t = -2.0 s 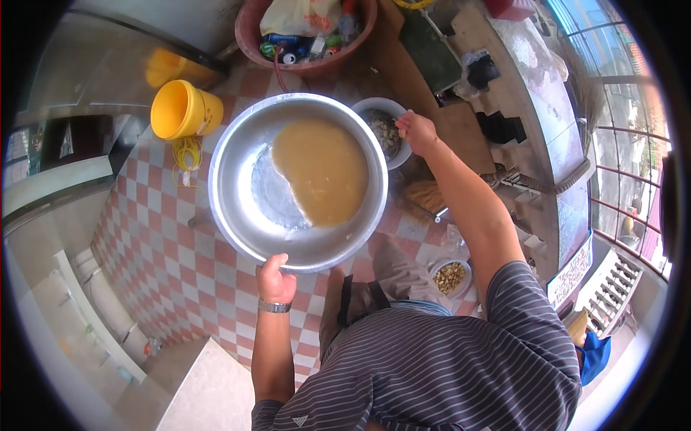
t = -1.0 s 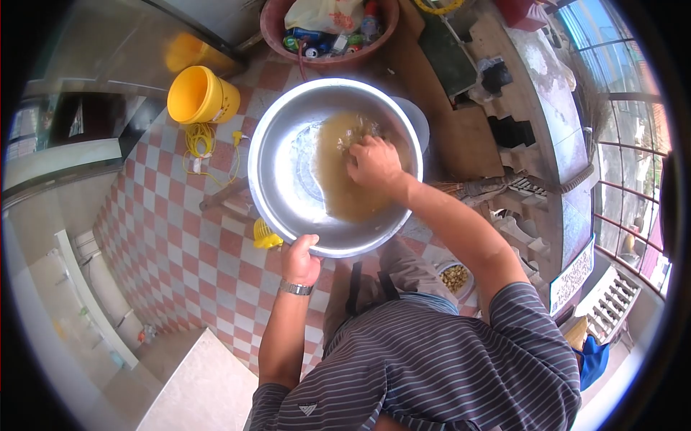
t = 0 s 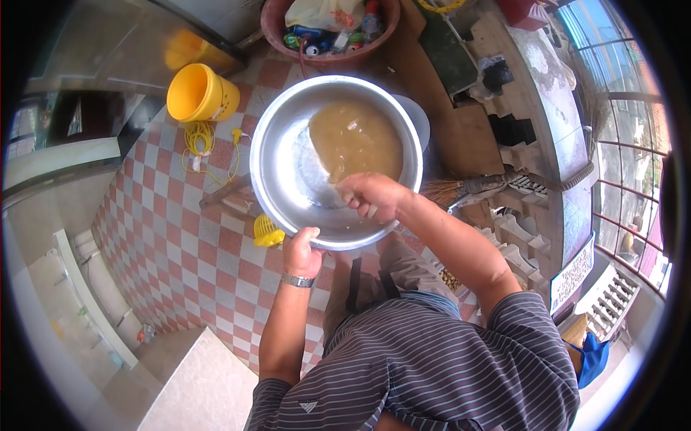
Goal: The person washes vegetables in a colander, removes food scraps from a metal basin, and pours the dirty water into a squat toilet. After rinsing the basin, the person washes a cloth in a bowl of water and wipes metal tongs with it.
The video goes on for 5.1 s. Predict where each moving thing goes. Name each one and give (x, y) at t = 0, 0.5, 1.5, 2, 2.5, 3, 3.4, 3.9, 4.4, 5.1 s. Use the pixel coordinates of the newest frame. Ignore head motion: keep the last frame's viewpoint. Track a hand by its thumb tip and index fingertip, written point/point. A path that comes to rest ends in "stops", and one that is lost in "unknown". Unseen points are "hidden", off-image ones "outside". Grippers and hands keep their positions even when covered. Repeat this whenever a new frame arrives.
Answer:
large stainless steel basin: (336, 163) (325, 162) (335, 160) (343, 162) (343, 161) (326, 158) (313, 165) (313, 168) (322, 176) (330, 176)
handful of pale food scraps: (354, 198) (431, 140) hidden hidden hidden hidden hidden hidden hidden hidden
small pinch of food scraps: hidden hidden hidden hidden (346, 207) (396, 143) (401, 116) hidden hidden hidden
left hand: (315, 230)/(311, 209) (305, 230)/(301, 211) (315, 229)/(310, 209) (324, 230)/(318, 209) (323, 227)/(318, 208) (308, 225)/(304, 207) (299, 231)/(294, 214) (298, 234)/(294, 217) (305, 242)/(301, 223) (308, 243)/(307, 226)
right hand: (344, 188)/(346, 195) (428, 118)/(427, 123) (352, 126)/(347, 119) (367, 180)/(369, 176) (350, 215)/(349, 215) (408, 141)/(404, 136) (409, 115)/(407, 107) (382, 118)/(377, 112) (354, 165)/(354, 161) (344, 225)/(340, 221)

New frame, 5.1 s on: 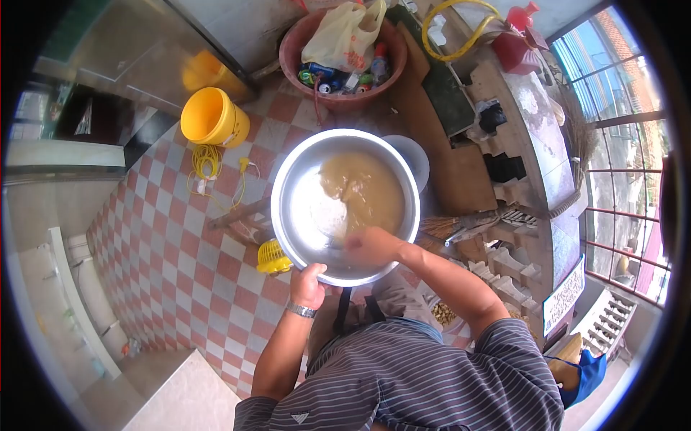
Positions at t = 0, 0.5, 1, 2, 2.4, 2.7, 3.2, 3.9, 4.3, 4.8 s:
large stainless steel basin: (344, 207) (333, 205) (287, 233) (232, 416) outside outside outside outside outside outside
left hand: (322, 265)/(320, 251) (315, 267)/(315, 251) (294, 307)/(294, 300) (264, 429)/(259, 423) outside outside outside outside outside outside
right hand: (355, 251)/(351, 247) (414, 160)/(413, 145) (427, 172)/(423, 161) (287, 308)/(289, 305) (230, 333)/(232, 332) (196, 374)/(196, 373) outside outside outside outside

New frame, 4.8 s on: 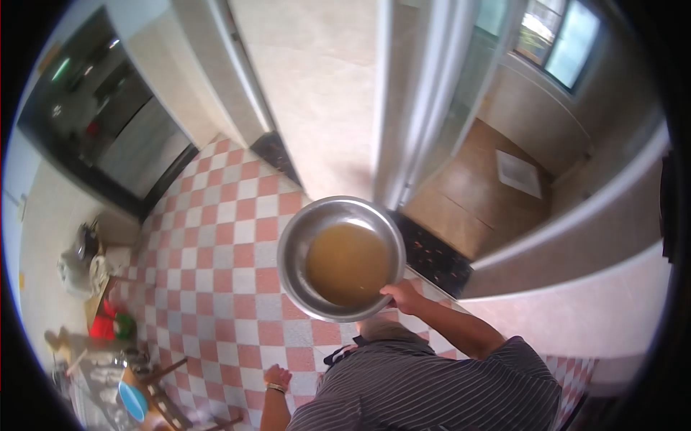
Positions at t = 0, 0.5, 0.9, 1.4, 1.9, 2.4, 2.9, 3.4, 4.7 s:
large stainless steel basin: (341, 259) (243, 201) (220, 166) (230, 118) (253, 89) (270, 63) (287, 39) (308, 26) (318, 47)
left hand: (275, 364)/(278, 364) (262, 343)/(266, 343) (185, 266)/(189, 266) (201, 207)/(205, 210) (198, 164)/(202, 167) (235, 70)/(245, 78) (269, 46)/(273, 49) (294, 36)/(296, 38) (317, 49)/(316, 51)
right hand: (381, 291)/(378, 286) (278, 213)/(278, 213) (241, 180)/(240, 182) (239, 133)/(240, 135) (252, 103)/(254, 104) (269, 73)/(271, 76) (293, 44)/(293, 46) (315, 22)/(316, 28) (372, 34)/(374, 37)

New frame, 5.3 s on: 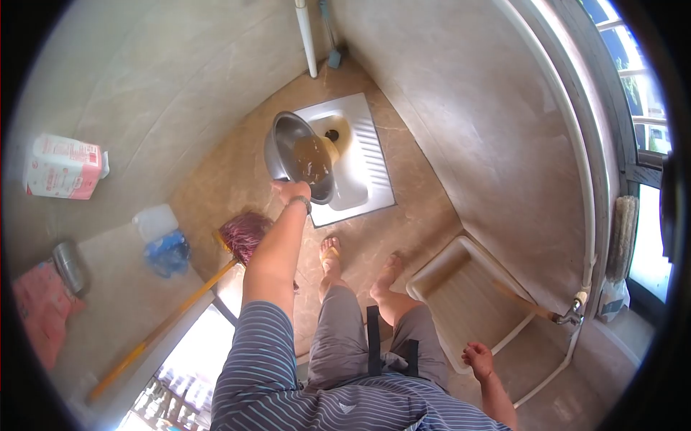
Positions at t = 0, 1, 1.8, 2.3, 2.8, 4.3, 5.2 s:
large stainless steel basin: (299, 157) (324, 152) (441, 265) (478, 285) (472, 275) (437, 252) (441, 251)
short tan rubber hose: (523, 301) (523, 301) (523, 301) (523, 301) (517, 296) (509, 311) (521, 311)
left hand: (298, 185)/(271, 182) (312, 197)/(299, 186) (412, 289)/(406, 270) (441, 303)/(441, 296) (435, 301)/(435, 290) (402, 301)/(400, 291) (407, 304)/(403, 287)
right hand: (468, 350)/(468, 345) (579, 337)/(573, 337) (574, 335)/(573, 334) (581, 330)/(584, 318) (523, 310)/(523, 303) (522, 318)/(522, 312) (438, 245)/(438, 235)

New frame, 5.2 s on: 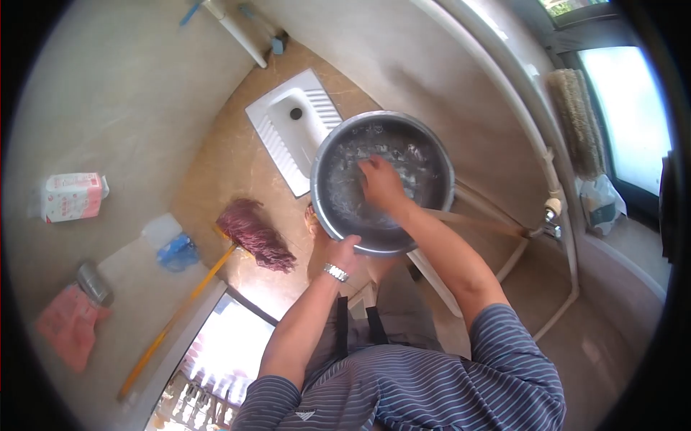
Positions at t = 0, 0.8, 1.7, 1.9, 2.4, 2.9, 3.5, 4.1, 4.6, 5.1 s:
large stainless steel basin: (382, 183) (387, 189) (329, 186) (311, 181) (303, 177) (311, 200) (273, 170) (323, 207) (356, 192) (331, 176)
left hand: (358, 239)/(353, 225) (361, 243)/(358, 230) (314, 238)/(314, 229) (302, 234)/(303, 227) (267, 244)/(268, 241) (261, 303)/(263, 301) (267, 320)/(268, 315) (260, 317)/(263, 313) (258, 321)/(262, 319) (255, 308)/(259, 303)
right hand: (369, 176)/(368, 167) (555, 240)/(563, 214) (364, 236)/(361, 234) (347, 214)/(346, 217) (331, 197)/(331, 198) (341, 223)/(342, 223) (295, 189)/(295, 189) (351, 232)/(352, 232) (368, 205)/(368, 209) (362, 204)/(363, 208)

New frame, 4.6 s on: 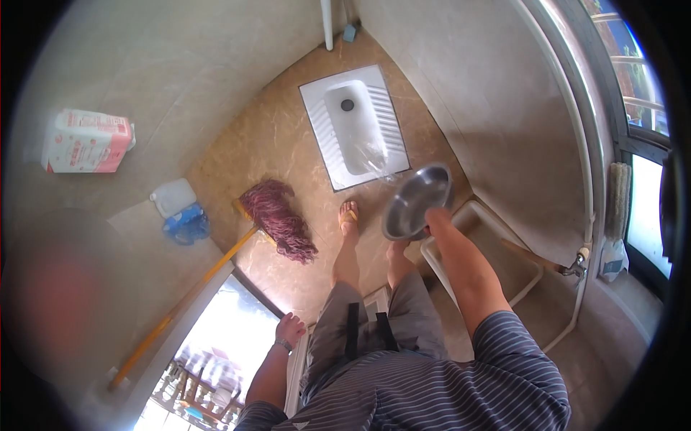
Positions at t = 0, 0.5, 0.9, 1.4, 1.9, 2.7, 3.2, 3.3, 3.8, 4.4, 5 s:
large stainless steel basin: (418, 203) (402, 183) (415, 199) (437, 203) (418, 263) (257, 377) (252, 271) (280, 271) (195, 338) (219, 418) (182, 407)
left hand: (292, 317)/(296, 315) (291, 303)/(294, 298) (318, 277)/(312, 268) (379, 283)/(377, 263) (385, 347)/(393, 326) (288, 388)/(292, 374) (240, 397)/(237, 374) (248, 383)/(245, 364) (326, 376)/(328, 372) (286, 386)/(287, 381) (277, 399)/(278, 398)
right hand: (427, 218)/(426, 222) (427, 217)/(426, 220) (437, 248)/(433, 250) (476, 277)/(467, 253) unknown

